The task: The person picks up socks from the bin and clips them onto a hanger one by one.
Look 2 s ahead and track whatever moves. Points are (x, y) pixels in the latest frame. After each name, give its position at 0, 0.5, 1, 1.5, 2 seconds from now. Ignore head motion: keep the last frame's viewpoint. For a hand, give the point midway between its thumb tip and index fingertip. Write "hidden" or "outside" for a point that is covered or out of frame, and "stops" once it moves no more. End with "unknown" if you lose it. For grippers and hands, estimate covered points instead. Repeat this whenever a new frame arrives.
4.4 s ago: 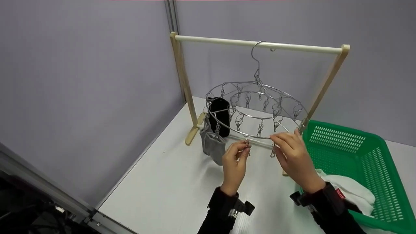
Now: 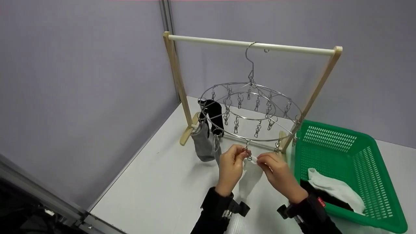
white sock: hidden (253, 177) (253, 179) (248, 176) (237, 171)

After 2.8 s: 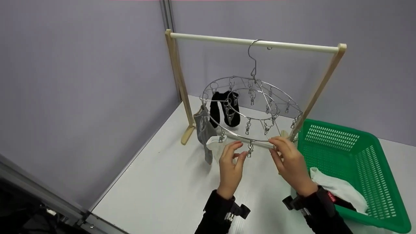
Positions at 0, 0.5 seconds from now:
left hand: (243, 149) (253, 150)

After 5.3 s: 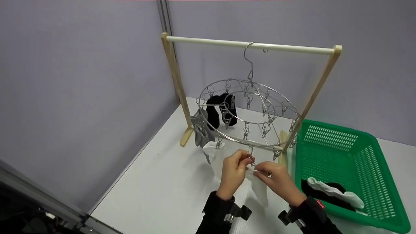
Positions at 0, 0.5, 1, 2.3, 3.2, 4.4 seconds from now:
white sock: (259, 185) (259, 186) (261, 185) (241, 166) (220, 163) (220, 163)
right hand: (254, 173) (255, 169) (256, 167) (279, 146) (267, 152) (308, 156)

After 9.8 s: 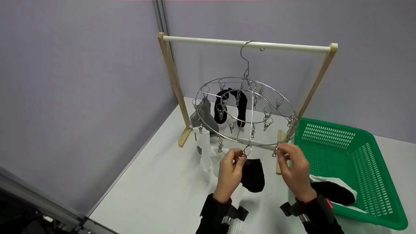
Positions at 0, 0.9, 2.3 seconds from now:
black sock: (253, 175) (232, 164) (214, 156)
left hand: (244, 155) (228, 156) (247, 160)
right hand: (275, 150) (271, 149) (291, 153)

